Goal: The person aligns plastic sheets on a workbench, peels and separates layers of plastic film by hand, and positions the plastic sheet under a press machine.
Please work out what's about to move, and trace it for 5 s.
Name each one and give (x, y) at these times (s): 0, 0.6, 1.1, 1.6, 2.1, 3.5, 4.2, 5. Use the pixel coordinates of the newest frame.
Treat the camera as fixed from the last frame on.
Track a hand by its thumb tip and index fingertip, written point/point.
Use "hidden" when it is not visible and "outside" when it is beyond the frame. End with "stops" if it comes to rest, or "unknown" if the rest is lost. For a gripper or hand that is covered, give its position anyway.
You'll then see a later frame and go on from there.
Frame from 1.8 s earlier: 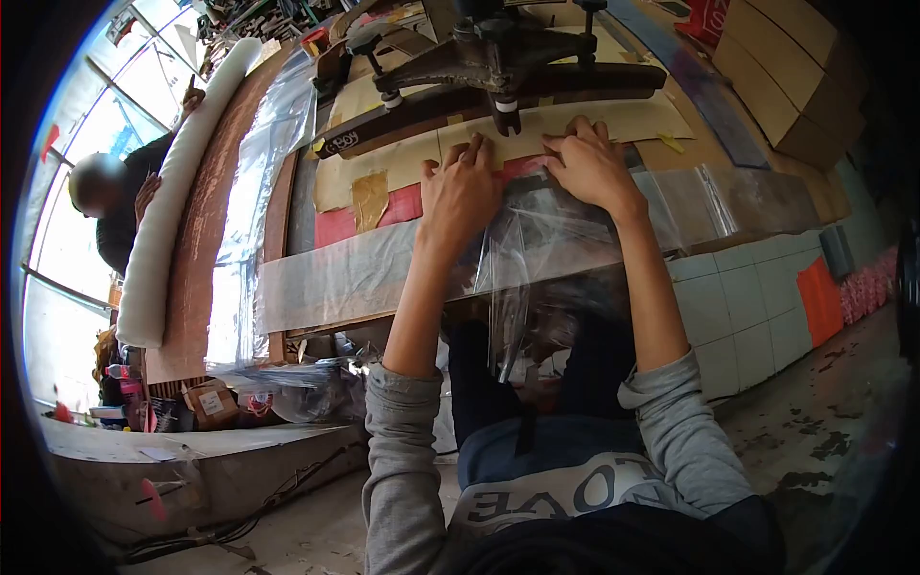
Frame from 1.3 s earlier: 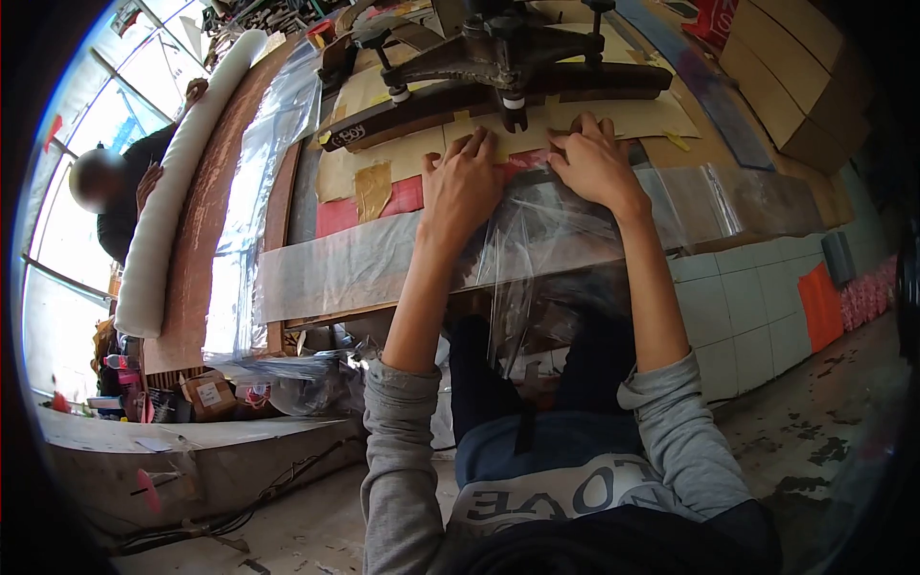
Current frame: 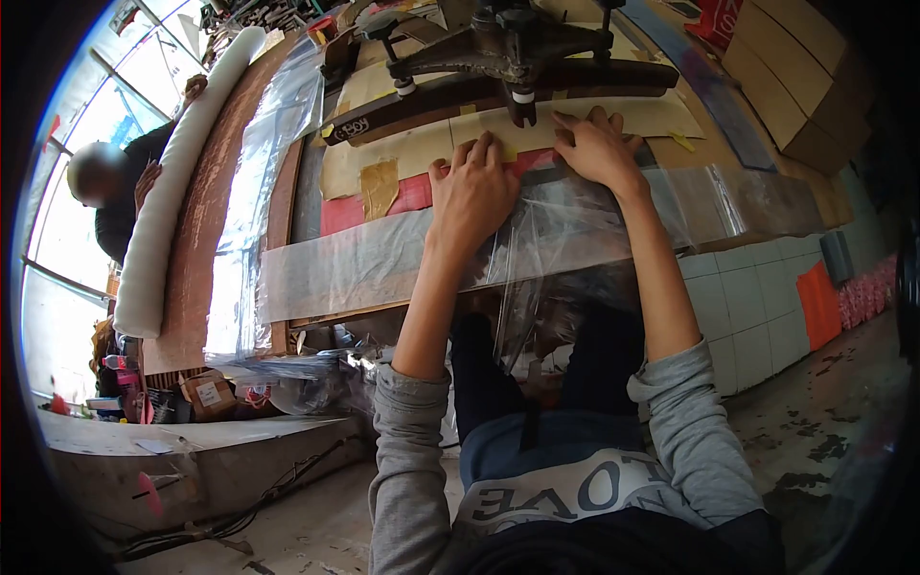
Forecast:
left hand: (506, 171)/(493, 141) (508, 175)/(491, 144) (511, 168)/(491, 145) (502, 164)/(488, 140) (499, 161)/(485, 137) (519, 162)/(495, 130) (517, 160)/(494, 127) (495, 152)/(492, 119)
right hand: (557, 142)/(556, 117) (558, 143)/(558, 118) (561, 140)/(559, 120) (560, 135)/(558, 112) (558, 135)/(557, 112) (540, 160)/(557, 132) (526, 159)/(551, 125) (525, 155)/(549, 126)

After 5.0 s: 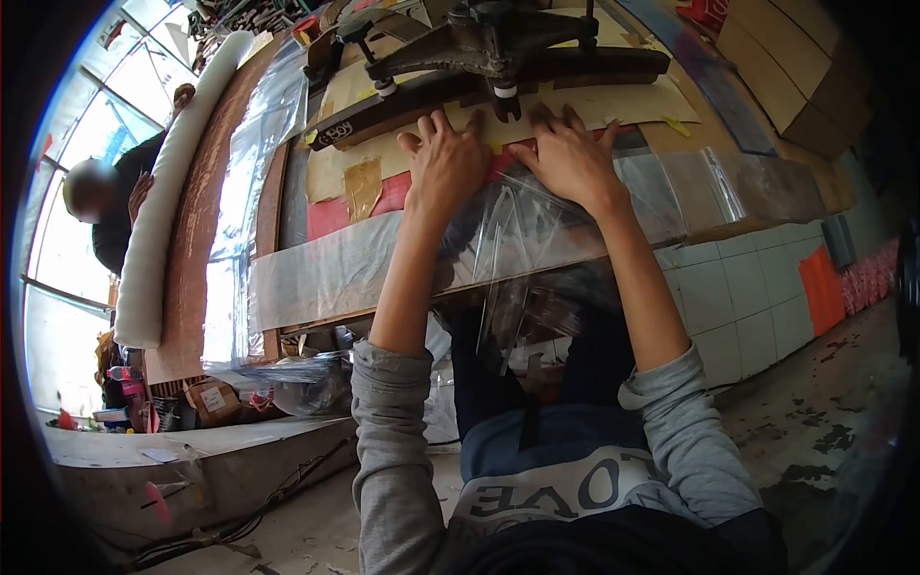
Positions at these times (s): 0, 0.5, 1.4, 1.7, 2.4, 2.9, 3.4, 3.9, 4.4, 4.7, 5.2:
clear plastic sleeve: (529, 244) (530, 243) (534, 252) (541, 250) (541, 251) (542, 252) (544, 255) (543, 253) (546, 242) (584, 245) (577, 240)
left hand: (480, 145)/(476, 111) (479, 145)/(476, 112) (505, 184)/(488, 158) (501, 184)/(485, 154) (492, 186)/(485, 167) (490, 183)/(485, 171) (488, 183)/(483, 172) (502, 185)/(482, 187) (501, 196)/(489, 179) (502, 198)/(499, 182) (494, 178)/(488, 177)
right hand: (511, 148)/(536, 116) (513, 150)/(537, 114) (514, 149)/(533, 111) (534, 190)/(553, 157) unknown

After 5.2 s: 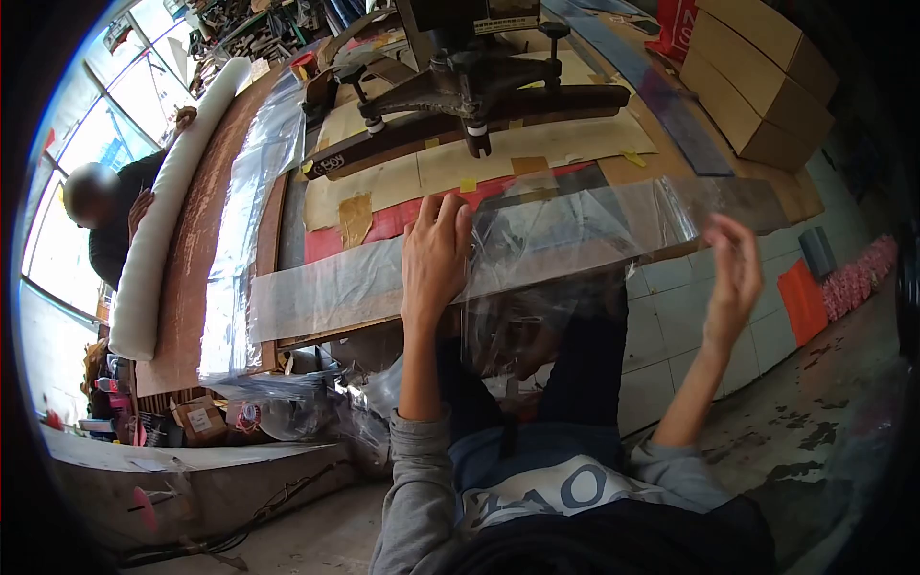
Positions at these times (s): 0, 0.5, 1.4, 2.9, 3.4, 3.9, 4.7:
clear plastic sleeve: (539, 262) (538, 257) (546, 256) (504, 294) (552, 345) (524, 360) (418, 432)
left hand: (467, 211)/(463, 210) (496, 285)/(485, 257) (520, 207)/(520, 177) (466, 282)/(462, 244) (531, 325)/(537, 310) (420, 352)/(430, 340) (309, 434)/(301, 429)
right hand: (720, 232)/(714, 217) (588, 198)/(615, 183) (596, 209)/(609, 210) (608, 270)/(621, 266) (596, 323)/(607, 316) (627, 327)/(642, 312) (578, 374)/(573, 358)

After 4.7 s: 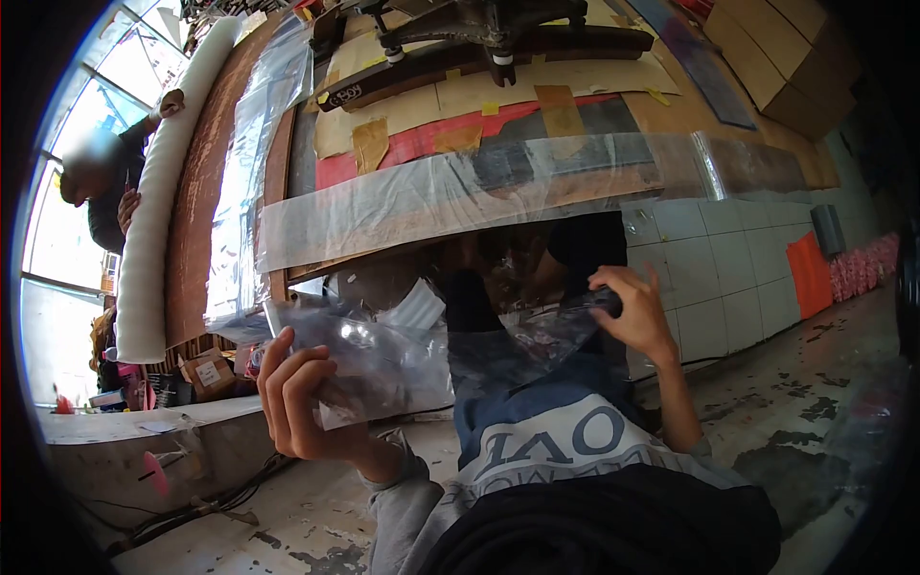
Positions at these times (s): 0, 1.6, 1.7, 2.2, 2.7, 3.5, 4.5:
clear plastic sleeve: (438, 359) (219, 185) (224, 185) (222, 223) (216, 253) (246, 173) (248, 177)
left hand: (324, 363)/(316, 357) (217, 292)/(230, 282) (217, 281)/(228, 272) (195, 307)/(196, 273) (225, 433)/(198, 390) (241, 270)/(230, 246) (357, 188)/(353, 165)
right hand: (599, 306)/(594, 288) (186, 51)/(188, 48) (200, 61)/(198, 55) (198, 148)/(228, 124) (220, 134)/(217, 136) (268, 69)/(276, 66) (621, 152)/(622, 116)

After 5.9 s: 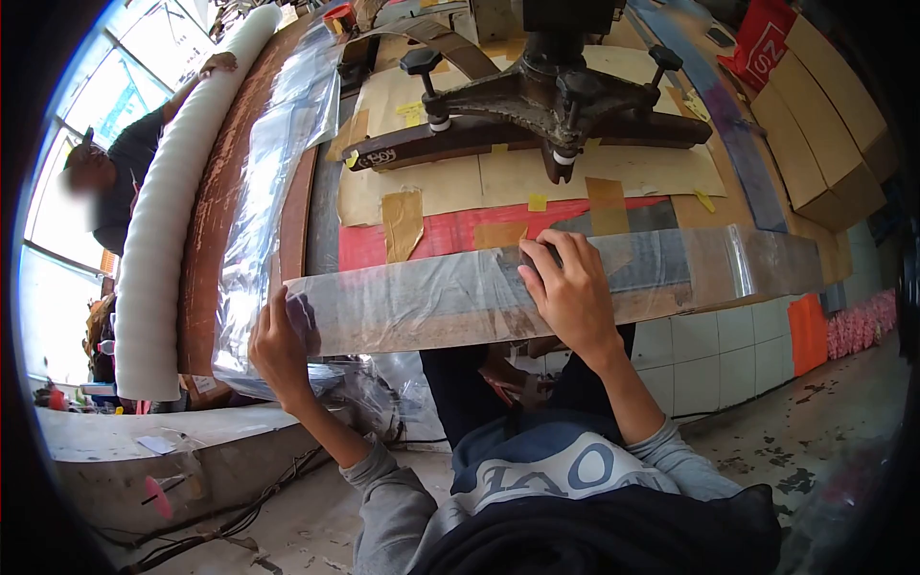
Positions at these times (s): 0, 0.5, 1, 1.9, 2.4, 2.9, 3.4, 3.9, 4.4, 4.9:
left hand: (285, 305)/(278, 285) (292, 295)/(280, 279) (301, 306)/(281, 304) (308, 332)/(276, 332) (312, 335)/(284, 330) (307, 343)/(282, 343) (338, 302)/(318, 292) (632, 273)/(639, 232) (635, 271)/(655, 237) (644, 279)/(667, 246)

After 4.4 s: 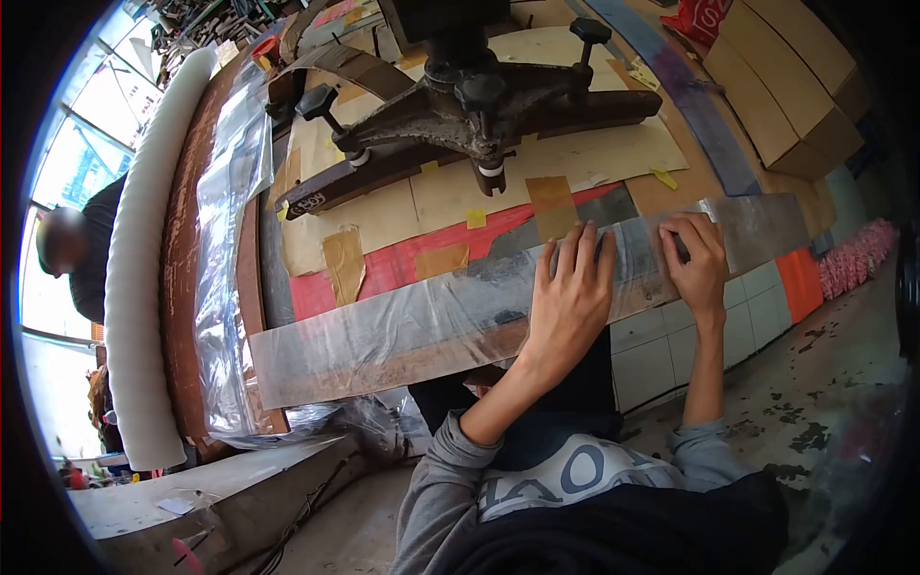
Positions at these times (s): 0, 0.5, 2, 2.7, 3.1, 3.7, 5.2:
clear plastic sleeve: (503, 305) (503, 305) (459, 350) (453, 372) (433, 352) (511, 337) (495, 349)
left hand: (593, 273)/(609, 233) (604, 279)/(624, 240) (522, 393)/(520, 377) (457, 390)/(446, 364) (225, 377)/(216, 368) (433, 299)/(440, 277) (555, 404)/(491, 341)
right hand: (667, 234)/(666, 220) (666, 228)/(665, 212) (549, 322)/(505, 307) (466, 350)/(468, 347) (605, 265)/(606, 263) (677, 196)/(676, 172) (591, 346)/(582, 310)

